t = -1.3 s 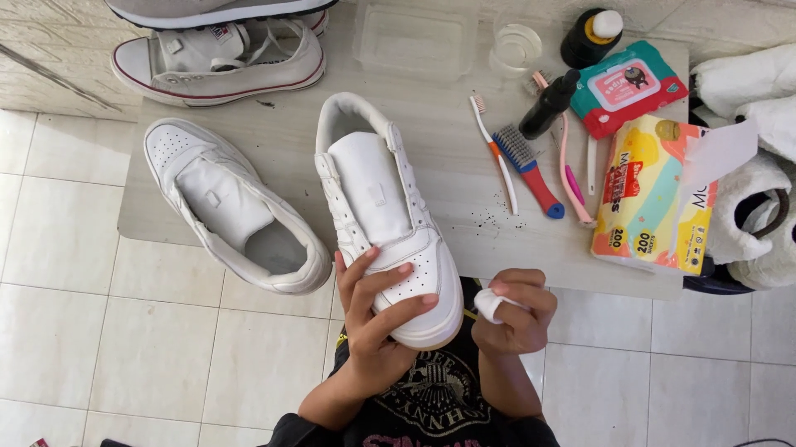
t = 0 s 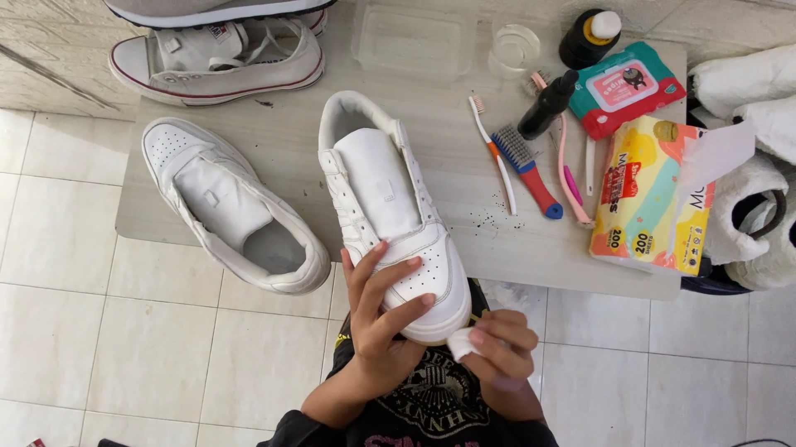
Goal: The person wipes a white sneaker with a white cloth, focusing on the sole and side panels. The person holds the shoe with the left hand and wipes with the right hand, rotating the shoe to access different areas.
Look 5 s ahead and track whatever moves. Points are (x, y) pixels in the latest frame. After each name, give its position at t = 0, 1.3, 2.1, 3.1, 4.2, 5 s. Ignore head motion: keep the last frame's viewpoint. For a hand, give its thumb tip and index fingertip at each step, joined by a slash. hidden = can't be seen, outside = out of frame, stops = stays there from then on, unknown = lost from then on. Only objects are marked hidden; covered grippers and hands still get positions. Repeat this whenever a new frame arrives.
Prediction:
white leather sneaker: (391, 217) (426, 210) (438, 202) (429, 212) (432, 211) (461, 180)
small white cloth: (463, 343) (502, 338) (561, 307) (508, 325) (506, 319) (538, 294)
left hand: (416, 306)/(428, 302) (486, 289)/(496, 285) (500, 280)/(504, 281) (496, 282)/(496, 284) (497, 271)/(510, 265) (543, 264)/(540, 238)
right hand: (455, 345)/(464, 351) (492, 331)/(498, 344) (558, 314)/(555, 306) (505, 321)/(507, 327) (509, 315)/(503, 320) (542, 296)/(536, 301)

